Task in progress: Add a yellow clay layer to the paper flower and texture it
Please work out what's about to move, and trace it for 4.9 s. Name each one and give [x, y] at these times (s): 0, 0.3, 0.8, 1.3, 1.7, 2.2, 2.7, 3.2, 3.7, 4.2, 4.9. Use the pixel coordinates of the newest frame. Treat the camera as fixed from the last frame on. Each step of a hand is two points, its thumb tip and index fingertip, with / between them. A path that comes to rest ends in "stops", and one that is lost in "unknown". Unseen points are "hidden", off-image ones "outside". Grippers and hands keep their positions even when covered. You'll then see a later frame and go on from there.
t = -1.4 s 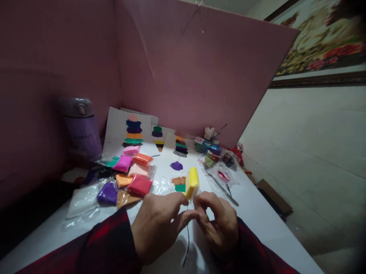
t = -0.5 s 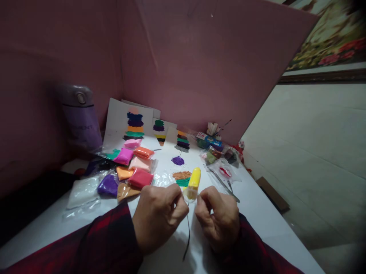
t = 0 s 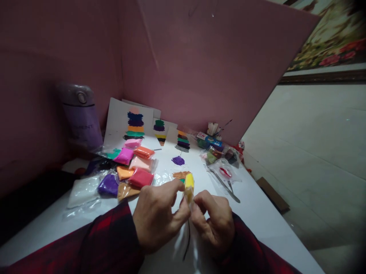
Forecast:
plastic bag of yellow clay: [189, 186] [190, 187] [189, 189] [196, 191] [196, 190] [195, 189] [196, 189] [197, 188] [196, 190] [192, 196] [191, 201]
left hand: [184, 196]/[185, 199] [177, 190]/[178, 198] [177, 190]/[179, 198] [180, 197]/[194, 195] [186, 207]/[193, 208] [184, 193]/[185, 202] [185, 194]/[186, 205] [188, 199]/[194, 182] [188, 197]/[192, 180] [187, 206]/[192, 188] [186, 206]/[183, 210]
right hand: [196, 202]/[196, 215] [198, 201]/[198, 214] [196, 197]/[195, 211] [199, 198]/[199, 214] [203, 195]/[203, 213] [188, 197]/[194, 174] [188, 196]/[191, 180] [191, 195]/[194, 179] [196, 199]/[194, 180] [193, 205]/[190, 186] [195, 206]/[188, 190]

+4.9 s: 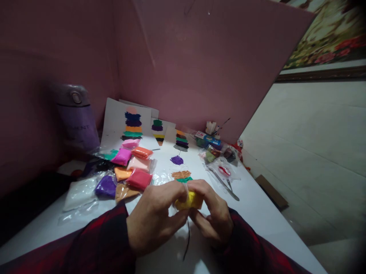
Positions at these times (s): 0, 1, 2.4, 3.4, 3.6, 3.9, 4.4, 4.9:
plastic bag of yellow clay: [190, 200] [192, 194] [193, 197] [190, 199] [190, 197] stops
left hand: [185, 206]/[181, 211] [182, 199]/[182, 202] [181, 204]/[185, 202] [179, 199]/[180, 204] [176, 195]/[178, 198] [182, 195]/[184, 192] [182, 180]/[184, 191] [185, 190]/[182, 196]
right hand: [194, 206]/[186, 190] [196, 196]/[189, 187] [192, 202]/[184, 192] [194, 207]/[181, 195] [192, 204]/[183, 195] [193, 200]/[186, 192] [192, 197]/[187, 189] [194, 198]/[185, 189]

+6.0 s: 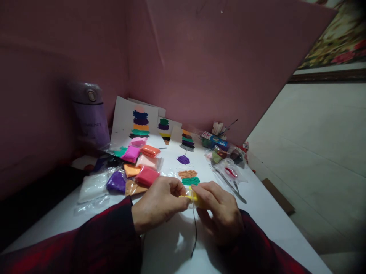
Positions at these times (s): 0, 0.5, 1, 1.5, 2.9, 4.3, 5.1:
plastic bag of yellow clay: [194, 197] [197, 195] [198, 195] [197, 195] [207, 187] stops
small piece of yellow clay: [183, 197] [183, 196] [182, 195] [181, 192] [174, 180] [184, 181] hidden
left hand: [190, 203]/[185, 200] [194, 191]/[186, 198] [192, 201]/[190, 199] [191, 193]/[186, 201] [188, 180]/[185, 178] [188, 171]/[181, 185] [192, 182]/[193, 184]
right hand: [201, 199]/[190, 191] [203, 196]/[192, 187] [202, 195]/[192, 187] [202, 196]/[193, 186] [205, 189]/[203, 179] [205, 190]/[205, 179] [205, 191]/[202, 181]

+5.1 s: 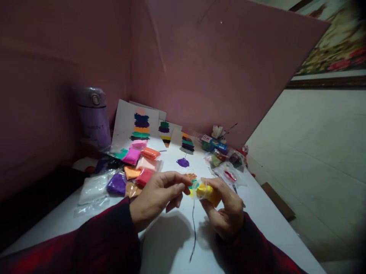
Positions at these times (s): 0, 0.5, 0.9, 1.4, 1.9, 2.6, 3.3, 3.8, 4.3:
plastic bag of yellow clay: [207, 192] [203, 197] [202, 200] [199, 200] [205, 192] stops
small piece of yellow clay: hidden hidden hidden hidden [177, 183] [173, 179] [171, 178] hidden hidden
left hand: [192, 185]/[193, 187] [190, 195]/[198, 195] [194, 201]/[195, 200] [187, 199]/[186, 207] [191, 181]/[182, 189] [187, 186]/[182, 181] [187, 175]/[178, 187] [189, 187]/[195, 187] [192, 199]/[202, 192]
right hand: [205, 194]/[202, 184] [204, 200]/[197, 190] [203, 204]/[193, 193] [203, 205]/[191, 193] [205, 198]/[196, 186] [205, 196]/[199, 185] [205, 196]/[198, 185] [202, 196]/[198, 185] [201, 196]/[199, 185]

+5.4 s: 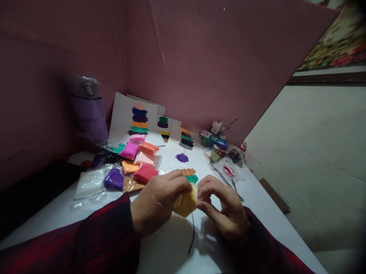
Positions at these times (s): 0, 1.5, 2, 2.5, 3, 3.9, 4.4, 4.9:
plastic bag of yellow clay: [186, 201] [186, 206] [187, 209] [189, 204] [185, 203] [186, 199] stops
left hand: [187, 189]/[190, 199] [186, 199]/[184, 207] [187, 196]/[182, 202] [183, 188]/[185, 194] [183, 186]/[184, 194] [184, 183]/[188, 179] [186, 190]/[184, 195] [185, 190]/[185, 194]
right hand: [199, 200]/[201, 203] [195, 207]/[191, 205] [191, 210]/[191, 211] [193, 204]/[191, 198] [190, 206]/[182, 198] [199, 190]/[198, 193] [193, 193]/[189, 193] [194, 191]/[191, 196]

